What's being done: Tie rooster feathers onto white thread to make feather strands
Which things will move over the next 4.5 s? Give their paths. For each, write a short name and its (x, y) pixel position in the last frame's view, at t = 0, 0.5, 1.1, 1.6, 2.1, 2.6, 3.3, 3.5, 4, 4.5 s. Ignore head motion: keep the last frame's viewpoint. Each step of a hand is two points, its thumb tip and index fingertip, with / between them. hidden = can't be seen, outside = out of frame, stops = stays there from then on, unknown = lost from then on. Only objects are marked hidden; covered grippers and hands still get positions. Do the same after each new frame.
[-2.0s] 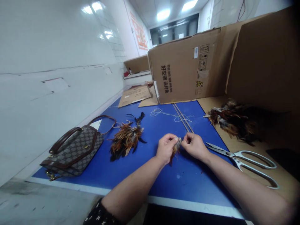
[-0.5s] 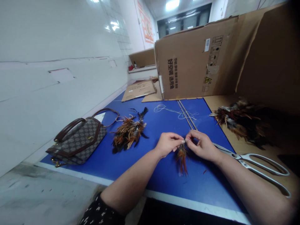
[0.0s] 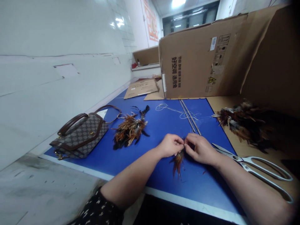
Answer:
brown rooster feather bunch: (178, 160) (177, 155) (178, 157) (180, 155) (177, 152) (180, 152) (186, 141) (187, 141) (189, 144) (181, 147)
left hand: (185, 148)/(184, 147) (186, 142)/(182, 141) (185, 144)/(181, 142) (184, 141)/(180, 141) (183, 141)/(180, 140) (186, 141)/(181, 141) (185, 139)/(184, 141) (186, 141)/(185, 143) (186, 141)/(186, 142) (185, 135)/(181, 135)
right hand: (186, 146)/(186, 148) (186, 147)/(180, 136) (186, 144)/(185, 146) (186, 142)/(185, 145) (186, 145)/(185, 147) (186, 139)/(185, 139) (189, 137)/(188, 139) (189, 137)/(189, 140) (190, 139)/(188, 140) (188, 138)/(186, 137)

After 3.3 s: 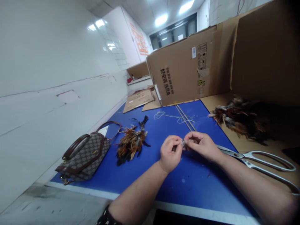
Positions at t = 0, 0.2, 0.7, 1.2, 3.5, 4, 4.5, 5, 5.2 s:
brown rooster feather bunch: (183, 146) (184, 146) (186, 148) (180, 152) (175, 143) (182, 147) (185, 153) (187, 157) (188, 157)
large silver scissors: (246, 159) (246, 159) (246, 159) (246, 159) (237, 167) (199, 175) (198, 171) (200, 172) (201, 172)
left hand: (182, 144)/(182, 146) (183, 146)/(183, 148) (183, 146)/(183, 147) (181, 140)/(178, 141) (173, 134)/(175, 134) (178, 138)/(178, 137) (183, 143)/(183, 143) (186, 145)/(184, 147) (186, 147)/(184, 147)
right hand: (184, 141)/(185, 143) (185, 141)/(186, 144) (186, 143)/(186, 144) (185, 142)/(183, 142) (234, 177)/(237, 170) (195, 174)/(191, 185) (194, 167)/(190, 179) (199, 169)/(193, 182) (200, 170)/(193, 182)

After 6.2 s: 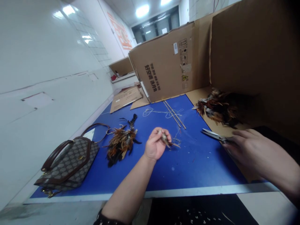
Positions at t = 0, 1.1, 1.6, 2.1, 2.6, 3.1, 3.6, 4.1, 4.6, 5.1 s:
brown rooster feather bunch: (165, 139) (138, 131) (121, 132) (133, 131) (147, 131) (149, 135) (122, 134) hidden hidden hidden
white thread: (162, 112) (165, 114) (161, 108) (158, 106) (168, 113) (171, 112) stops
left hand: (162, 132)/(162, 133) (130, 125)/(131, 126) (109, 130)/(110, 131) unknown
right hand: (222, 145)/(232, 147) (205, 96)/(206, 97) (202, 87)/(202, 88) (192, 64)/(197, 66) (187, 78)/(186, 77) (164, 138)/(161, 138) (173, 142)/(167, 137) (179, 131)/(176, 127) (206, 116)/(207, 118) (191, 124)/(186, 123)

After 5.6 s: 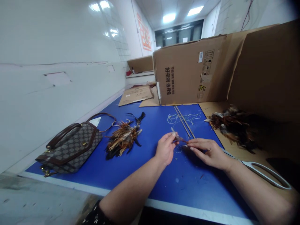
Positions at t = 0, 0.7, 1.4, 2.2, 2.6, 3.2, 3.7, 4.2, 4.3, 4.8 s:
small tan feather bunch: (181, 140) (191, 150) (189, 154) (187, 150) (184, 146) (180, 152) (173, 147) (179, 144) (181, 144) (179, 155)
left hand: (175, 134)/(176, 134) (189, 146)/(187, 147) (190, 146)/(190, 150) (190, 147)/(189, 151) (185, 143)/(187, 147) (182, 139)/(184, 143) (172, 135)/(173, 134) (180, 138)/(180, 142) (181, 139)/(181, 143) (178, 137)/(179, 142)
right hand: (193, 150)/(186, 147) (193, 144)/(192, 145) (192, 145)/(191, 144) (190, 146)/(186, 143) (217, 131)/(223, 134) (210, 132)/(209, 137) (173, 142)/(177, 150) (183, 140)/(182, 138) (184, 140)/(182, 137) (183, 142)/(180, 139)

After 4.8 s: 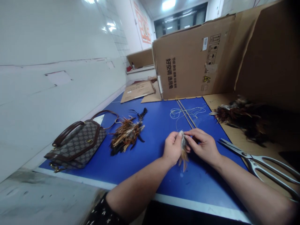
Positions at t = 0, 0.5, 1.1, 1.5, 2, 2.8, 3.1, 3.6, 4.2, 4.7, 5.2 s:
small tan feather bunch: (184, 150) (181, 149) (182, 153) (181, 151) (182, 151) (182, 149) (182, 147) (183, 148) (183, 146) (191, 137) (188, 151)
left hand: (182, 132)/(183, 137) (185, 133)/(184, 138) (185, 134)/(184, 138) (186, 135)/(187, 139) (189, 139)/(191, 139) (186, 136)/(185, 140) (185, 133)/(185, 135) (185, 133)/(187, 136) (186, 134)/(187, 134) (193, 144)/(198, 142) (190, 137)/(192, 139)
right hand: (187, 137)/(184, 134) (187, 138)/(184, 133) (188, 137)/(182, 133) (189, 136)/(184, 135) (193, 139)/(187, 139) (190, 140)/(182, 134) (210, 130)/(208, 129) (239, 131)/(240, 133) (195, 126)/(194, 124) (193, 132)/(192, 129) (195, 133)/(191, 131)

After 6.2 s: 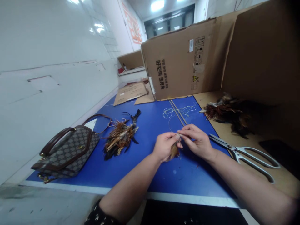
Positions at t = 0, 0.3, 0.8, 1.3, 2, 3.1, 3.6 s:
small tan feather bunch: (175, 148) (172, 151) (176, 142) (159, 131) (174, 147) (172, 147) (169, 143)
left hand: (180, 136)/(181, 140) (180, 137)/(178, 141) (178, 140)/(178, 143) (159, 121)/(161, 122) (178, 133)/(180, 133) (178, 134)/(178, 136) (174, 130)/(174, 132)
right hand: (183, 135)/(178, 133) (183, 138)/(177, 135) (181, 138)/(179, 140) (175, 144)/(175, 147) (185, 126)/(186, 126) (181, 135)/(175, 135) (189, 127)/(186, 126)

